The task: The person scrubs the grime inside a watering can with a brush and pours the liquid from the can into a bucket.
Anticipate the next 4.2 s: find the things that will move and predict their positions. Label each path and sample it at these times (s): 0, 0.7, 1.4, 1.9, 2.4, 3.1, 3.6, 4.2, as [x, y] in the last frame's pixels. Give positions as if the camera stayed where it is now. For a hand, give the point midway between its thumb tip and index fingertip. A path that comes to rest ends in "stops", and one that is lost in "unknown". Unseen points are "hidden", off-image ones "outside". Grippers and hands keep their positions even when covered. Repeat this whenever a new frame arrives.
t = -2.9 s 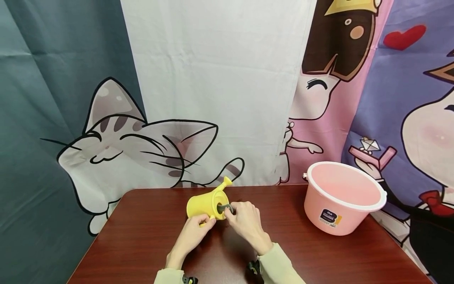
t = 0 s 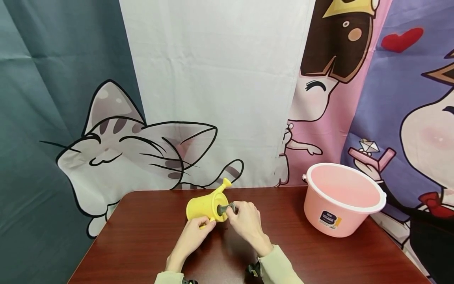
right hand: [231, 215] [227, 216] [229, 214] [229, 214] [228, 215] [225, 207] [227, 206] [222, 212]

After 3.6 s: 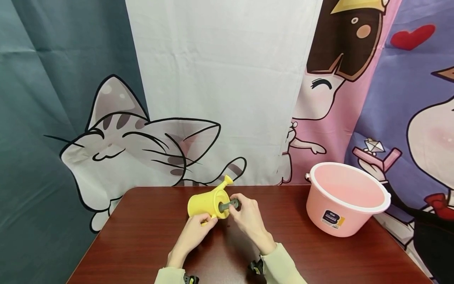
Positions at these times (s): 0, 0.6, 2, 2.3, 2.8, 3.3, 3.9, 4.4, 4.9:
right hand: [230, 204] [225, 210] [225, 213] [227, 214] [230, 214] stops

